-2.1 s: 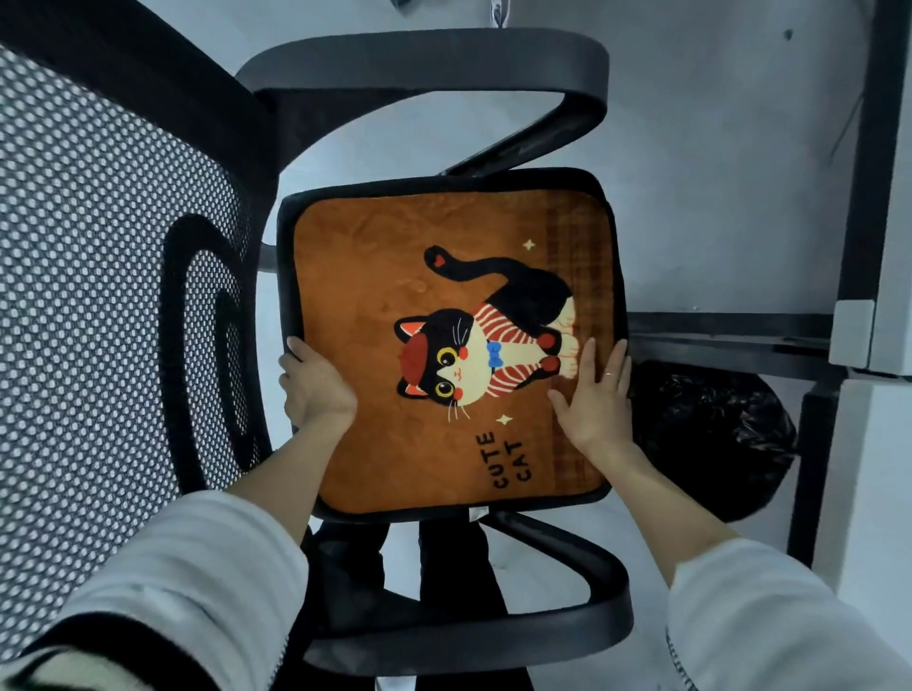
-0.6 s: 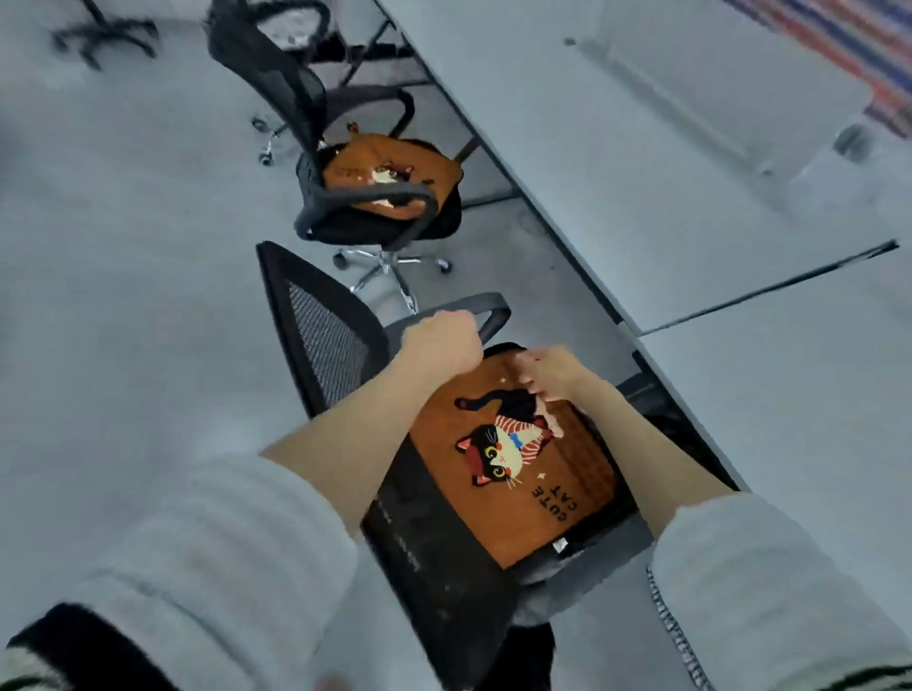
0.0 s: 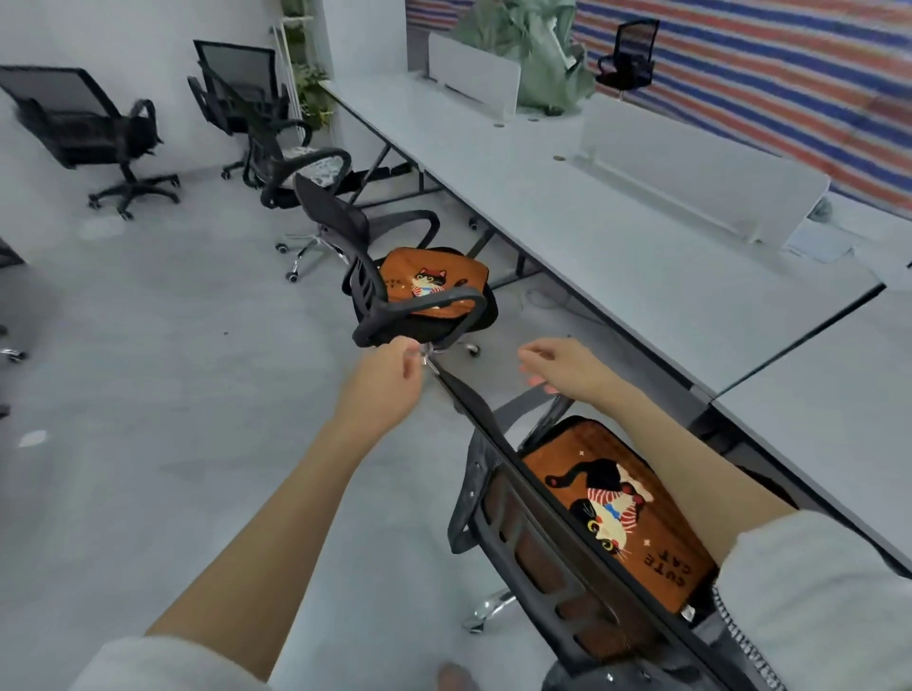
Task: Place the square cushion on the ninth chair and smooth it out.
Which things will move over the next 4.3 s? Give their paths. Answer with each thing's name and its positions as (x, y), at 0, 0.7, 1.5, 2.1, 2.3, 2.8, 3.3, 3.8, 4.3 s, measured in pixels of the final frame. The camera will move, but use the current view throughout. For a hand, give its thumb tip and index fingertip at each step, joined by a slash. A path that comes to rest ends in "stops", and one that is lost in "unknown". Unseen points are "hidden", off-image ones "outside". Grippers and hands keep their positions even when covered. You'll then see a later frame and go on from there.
square orange cat cushion: (432, 282) (432, 282) (432, 282) (432, 282) (429, 280) (431, 276) (418, 255) (423, 268) (428, 279)
left hand: (410, 348)/(418, 342) (351, 210)/(362, 215) (386, 194)/(393, 201) (393, 262)/(390, 265) (392, 275)/(383, 269) (388, 266)/(383, 263) (403, 266)/(400, 271) (388, 261)/(389, 267) (385, 269)/(383, 257)
right hand: (520, 350)/(512, 355) (421, 222)/(421, 233) (437, 219)/(439, 229) (463, 263)/(471, 271) (468, 280)/(486, 282) (473, 278)/(479, 278) (440, 236)/(433, 232) (451, 264)/(457, 265) (469, 287)/(480, 283)

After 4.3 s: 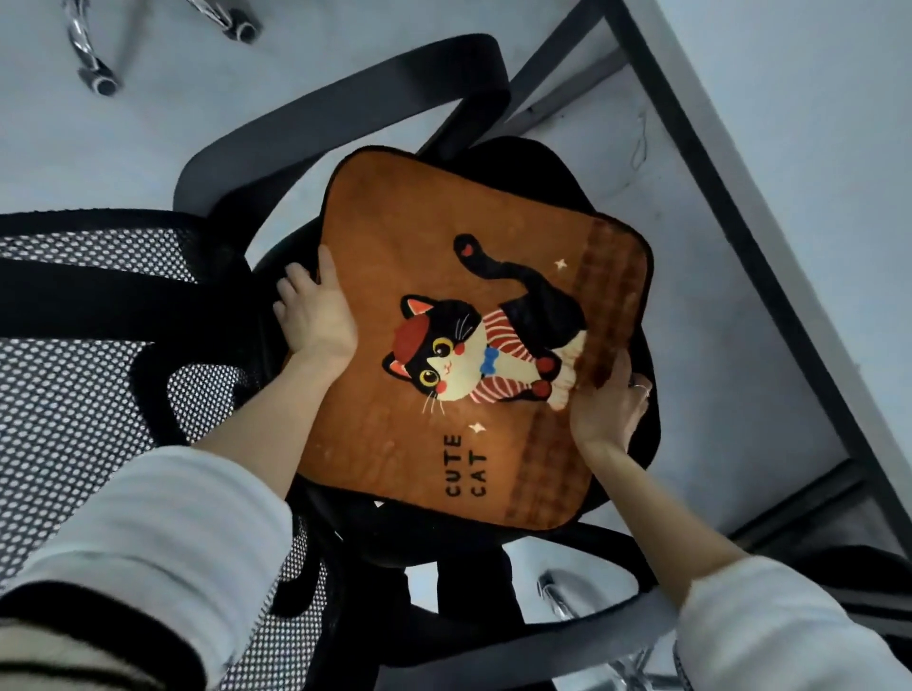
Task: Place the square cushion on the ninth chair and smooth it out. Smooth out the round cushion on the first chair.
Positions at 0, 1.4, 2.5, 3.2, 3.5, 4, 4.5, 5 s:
square orange cat cushion: (473, 339) (459, 349) (464, 333) (536, 294) (536, 294) (536, 294) hidden hidden
left hand: (335, 307)/(315, 244) (338, 422)/(297, 362) (420, 522)/(425, 476) unknown
right hand: (598, 386)/(628, 348) (605, 299)/(631, 255) (556, 503)/(558, 494) unknown

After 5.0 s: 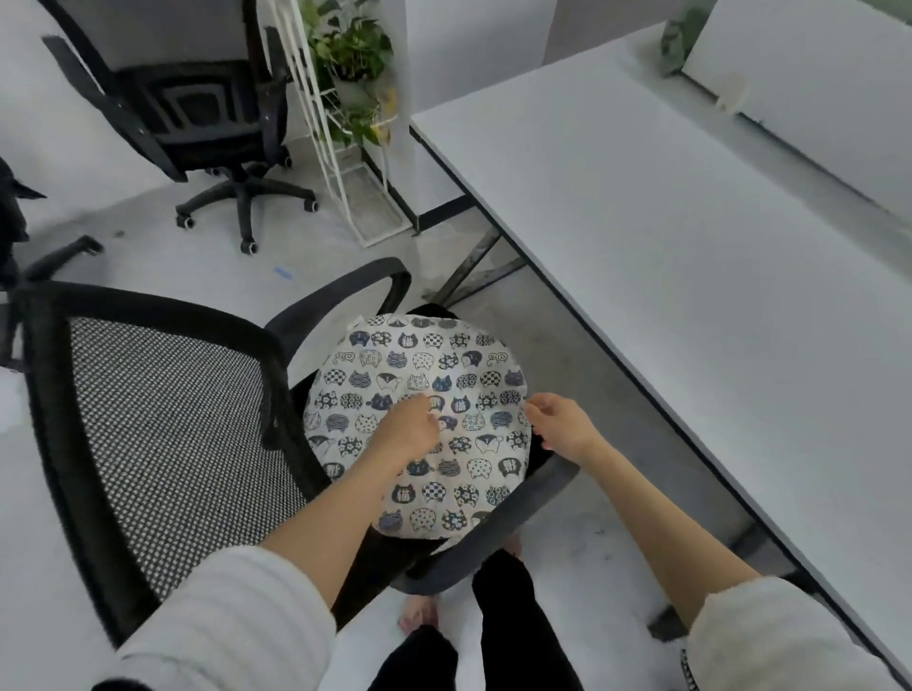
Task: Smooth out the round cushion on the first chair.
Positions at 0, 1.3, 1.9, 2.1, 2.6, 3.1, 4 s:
round white cat-patterned cushion: (418, 423) (417, 397) (414, 416) stops
left hand: (431, 411)/(429, 403) (373, 336)/(390, 303) (400, 378)/(396, 352) (420, 428)/(403, 384) (392, 406)/(379, 375) (347, 344)/(345, 335) (428, 469)/(426, 441)
right hand: (521, 402)/(521, 403) (500, 414)/(523, 423) (500, 432)/(524, 427) (480, 419)/(492, 379) (480, 390)/(500, 373) (476, 377)/(506, 358) (470, 460)/(478, 430)

